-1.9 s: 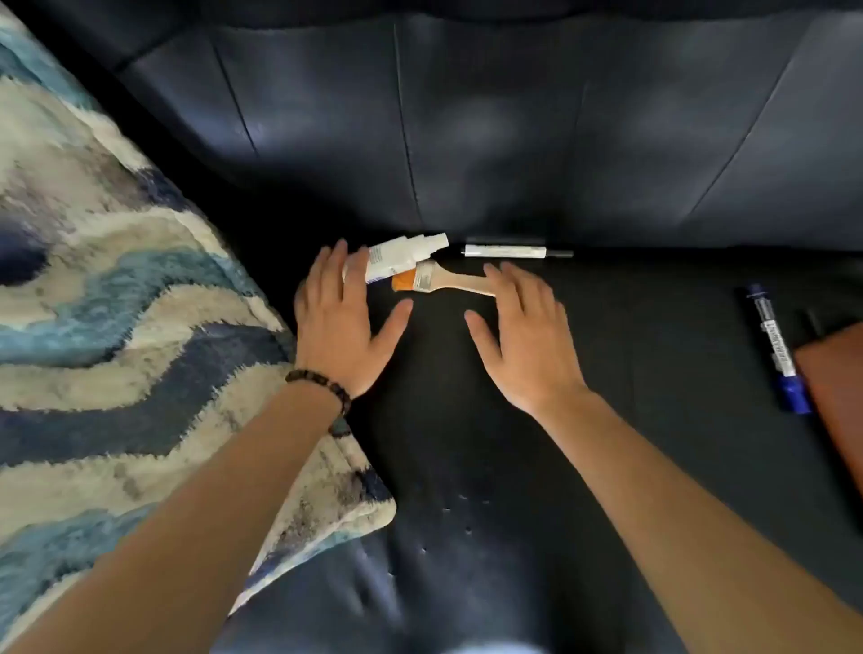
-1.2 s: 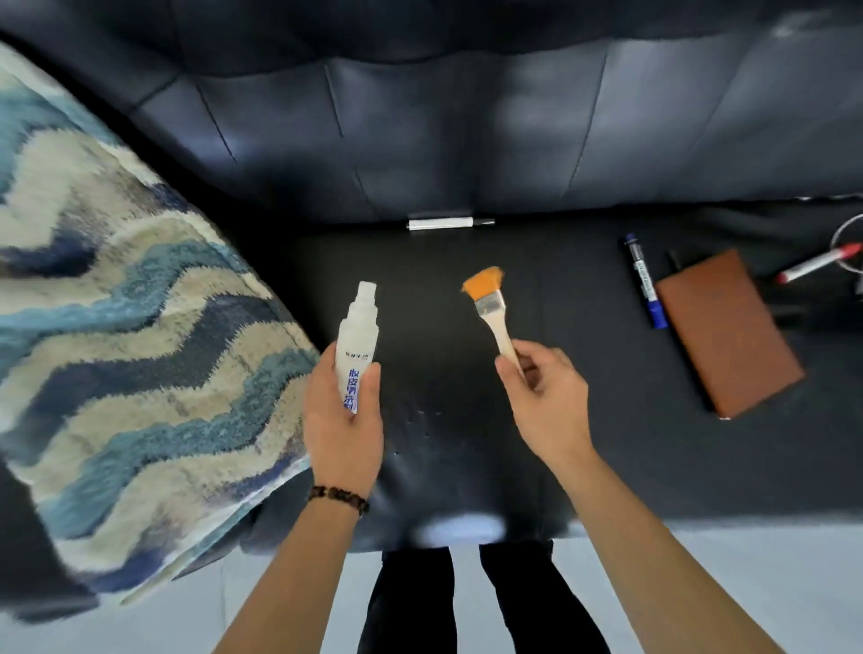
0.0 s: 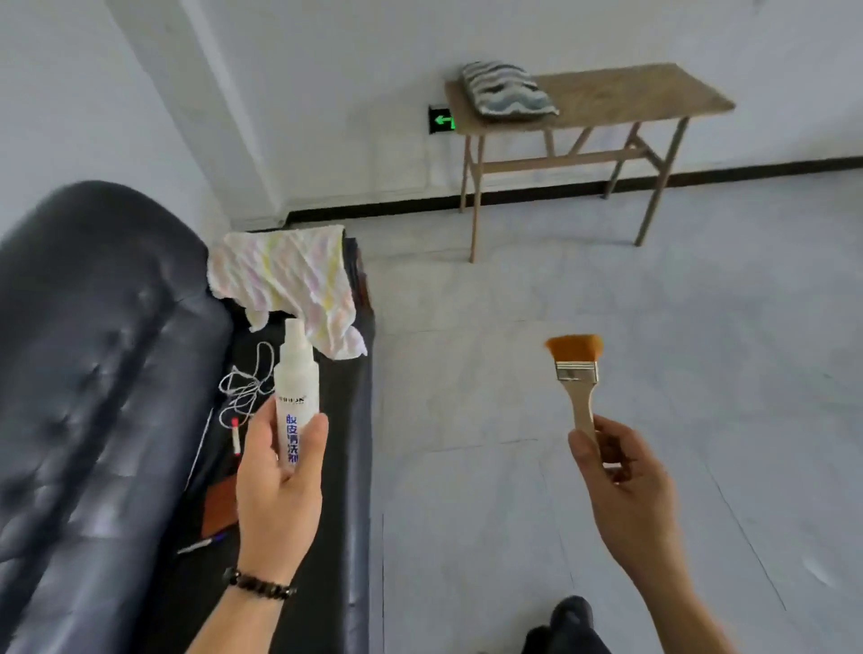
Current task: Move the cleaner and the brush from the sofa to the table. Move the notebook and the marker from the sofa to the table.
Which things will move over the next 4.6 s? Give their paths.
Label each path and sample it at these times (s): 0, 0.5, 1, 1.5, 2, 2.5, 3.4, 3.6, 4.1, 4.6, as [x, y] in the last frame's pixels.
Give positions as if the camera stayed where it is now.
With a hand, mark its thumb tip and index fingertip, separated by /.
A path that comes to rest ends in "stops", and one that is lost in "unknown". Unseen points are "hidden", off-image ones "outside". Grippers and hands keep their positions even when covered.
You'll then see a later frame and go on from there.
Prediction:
white spray cleaner bottle: [297, 396] [609, 231] [624, 104] [666, 50] [657, 27] [668, 17] [653, 66] stops
wooden brush with orange bristles: [581, 398] [772, 262] [733, 114] [746, 67] [724, 26] [713, 12] [664, 61] stops
left hand: [322, 421]/[302, 399] [628, 251]/[604, 238] [635, 115]/[623, 108] [675, 55]/[666, 52] [666, 37]/[659, 29] [673, 26]/[673, 15] [663, 65]/[653, 69] [661, 62]/[651, 71] [673, 16]/[662, 17] [672, 18]/[654, 24]
right hand: [572, 436]/[576, 427] [754, 297]/[758, 290] [723, 145]/[726, 136] [734, 88]/[737, 86] [717, 45]/[719, 39] [709, 28]/[709, 24] [670, 71]/[664, 70] [673, 67]/[665, 68] [706, 24]/[704, 27] [707, 22]/[697, 25]

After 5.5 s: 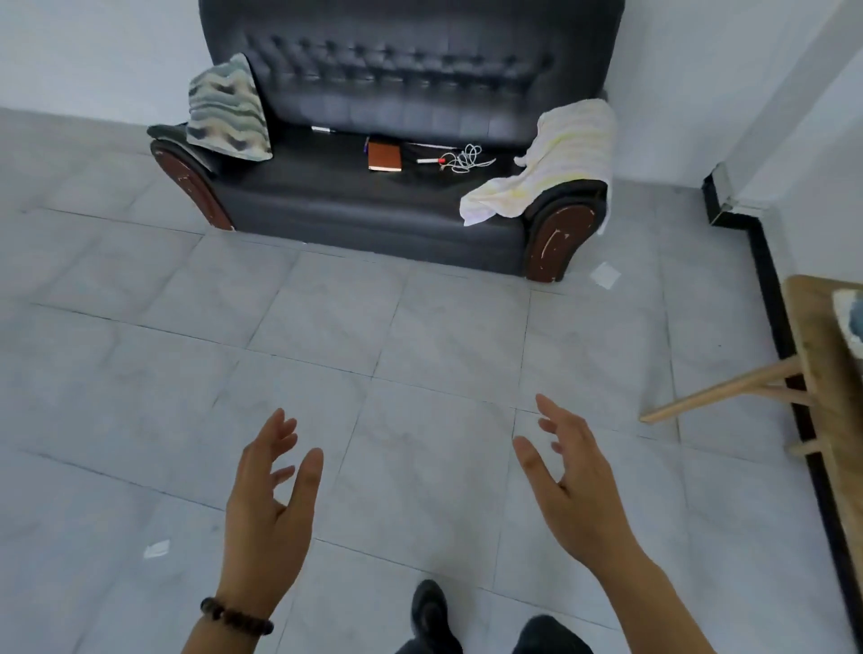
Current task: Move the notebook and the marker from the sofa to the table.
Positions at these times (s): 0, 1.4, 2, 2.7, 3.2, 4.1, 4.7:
brown notebook: [384, 156] [384, 156] [384, 156] [384, 158] [391, 111] outside [558, 96]
red-capped marker: [431, 160] [431, 160] [431, 160] [430, 160] [425, 125] [479, 32] [500, 189]
left hand: [316, 456]/[289, 409] [364, 42]/[362, 37] [406, 65]/[404, 62] [383, 157]/[368, 153] [387, 107]/[381, 107] outside [554, 55]/[572, 53]
right hand: [522, 443]/[536, 396] [422, 47]/[428, 39] [436, 75]/[440, 75] [426, 167]/[426, 156] [423, 124]/[427, 125] [470, 35]/[479, 27] [491, 193]/[503, 180]

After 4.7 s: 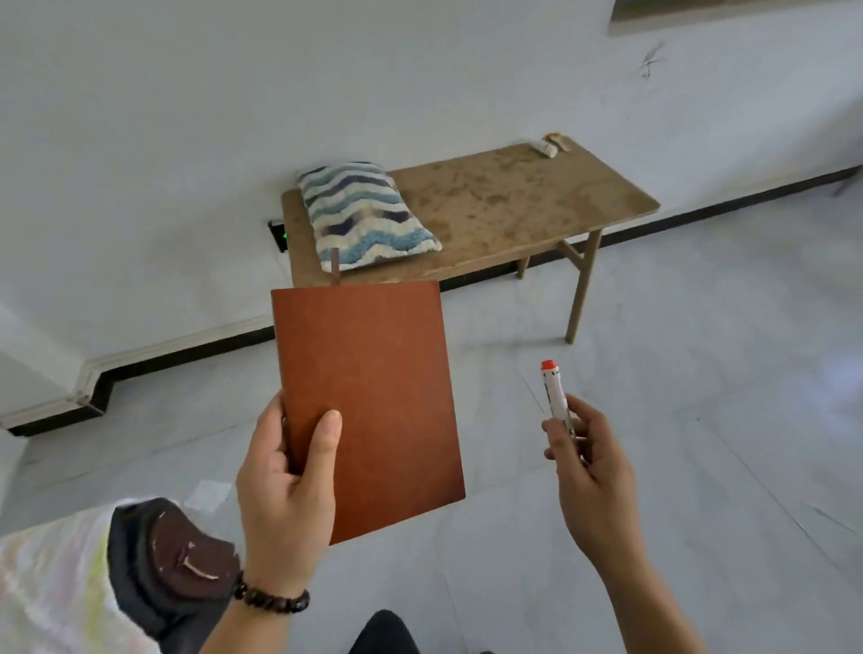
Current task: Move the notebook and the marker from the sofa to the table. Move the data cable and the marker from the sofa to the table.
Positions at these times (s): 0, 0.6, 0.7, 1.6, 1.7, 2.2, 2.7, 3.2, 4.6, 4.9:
brown notebook: [369, 405] [540, 143] [567, 115] [609, 72] [604, 80] [582, 101] [532, 128] [538, 126] [599, 75] hidden
red-capped marker: [558, 402] [643, 165] [662, 147] [638, 83] [631, 90] [611, 116] [578, 120] [561, 121] [620, 72] hidden
left hand: [334, 413]/[321, 391] [513, 153]/[509, 147] [540, 127]/[536, 122] [586, 91]/[577, 93] [582, 99]/[575, 102] [563, 124]/[559, 128] [514, 149]/[508, 157] [528, 154]/[508, 150] [639, 159]/[623, 164] [758, 240]/[743, 259]
right hand: [550, 423]/[551, 400] [638, 200]/[642, 187] [655, 185]/[661, 170] [634, 111]/[631, 109] [628, 119]/[624, 118] [608, 141]/[606, 143] [574, 144]/[572, 147] [555, 139]/[555, 141] [614, 125]/[592, 142] [654, 197]/[629, 206]

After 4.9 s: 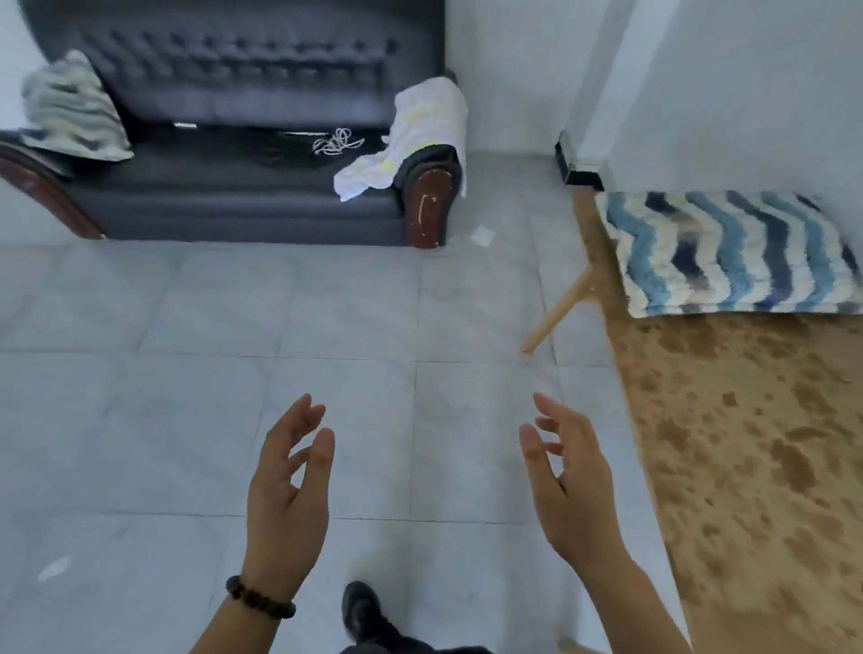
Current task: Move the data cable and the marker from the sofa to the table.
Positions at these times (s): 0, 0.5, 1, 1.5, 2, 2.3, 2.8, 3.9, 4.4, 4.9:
blue-capped marker: hidden hidden hidden [318, 151] [318, 151] [318, 151] [318, 151] [285, 150] [251, 63] outside
white data cable: [337, 142] [337, 142] [337, 142] [337, 142] [337, 142] [337, 142] [337, 142] [323, 151] [301, 78] [317, 34]
left hand: [325, 435]/[315, 395] [59, 292]/[47, 270] [47, 127]/[30, 110] [88, 47]/[82, 38] [210, 17]/[209, 8] [258, 30]/[256, 25] [309, 135]/[306, 132] [281, 151]/[281, 153] [250, 69]/[251, 70] [299, 0]/outside
right hand: [529, 431]/[531, 398] [237, 280]/[247, 258] [173, 121]/[190, 119] [170, 60]/[183, 55] [260, 35]/[273, 32] [299, 45]/[309, 45] [328, 130]/[338, 121] [346, 153]/[349, 153] [345, 83]/[341, 93] [328, 70]/[336, 79]

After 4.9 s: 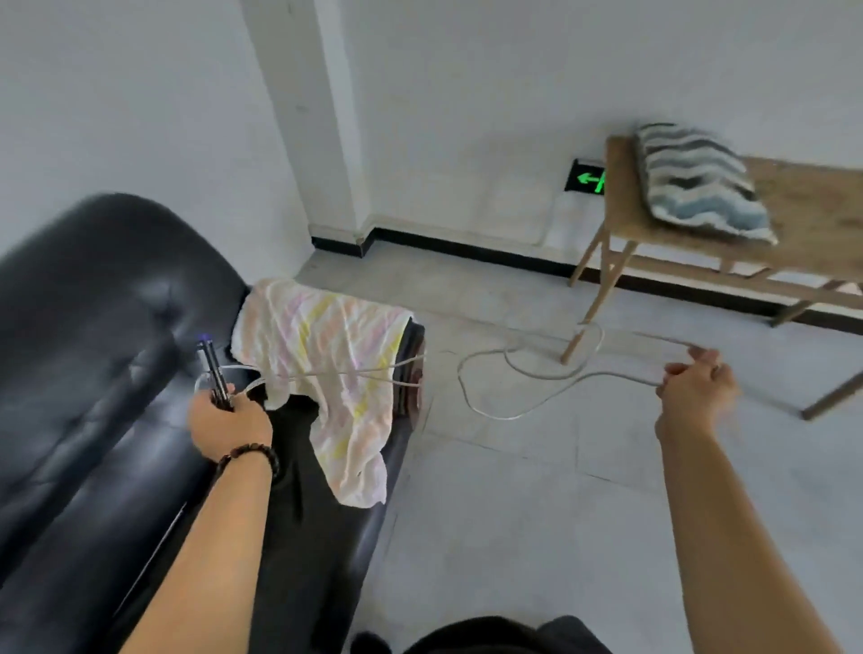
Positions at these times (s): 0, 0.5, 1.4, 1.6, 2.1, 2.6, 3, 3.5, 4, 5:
blue-capped marker: [216, 378] [626, 271] outside outside outside outside outside outside stops
white data cable: [465, 371] outside outside outside outside outside outside outside outside outside
left hand: [238, 396]/[237, 386] [640, 293]/[635, 287] outside outside outside outside outside outside outside outside
right hand: [715, 352]/[685, 353] outside outside outside outside outside outside outside outside outside

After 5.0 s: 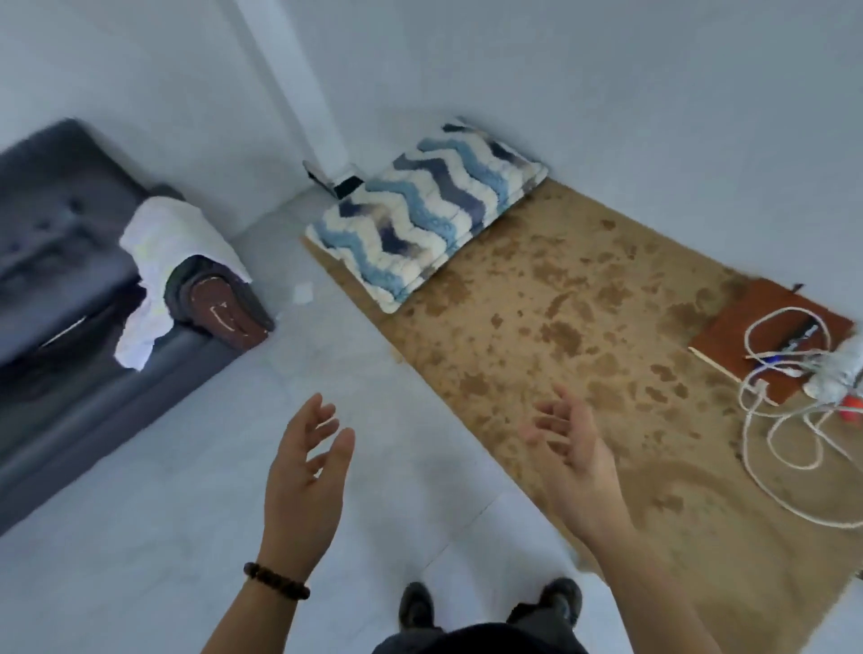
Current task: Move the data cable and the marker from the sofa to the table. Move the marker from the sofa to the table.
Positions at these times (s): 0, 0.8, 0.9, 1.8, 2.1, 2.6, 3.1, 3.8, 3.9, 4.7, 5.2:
left hand: [346, 432]/[325, 395] outside outside outside outside outside outside outside outside outside outside
right hand: [525, 425]/[547, 385] outside outside outside outside outside outside outside outside outside outside

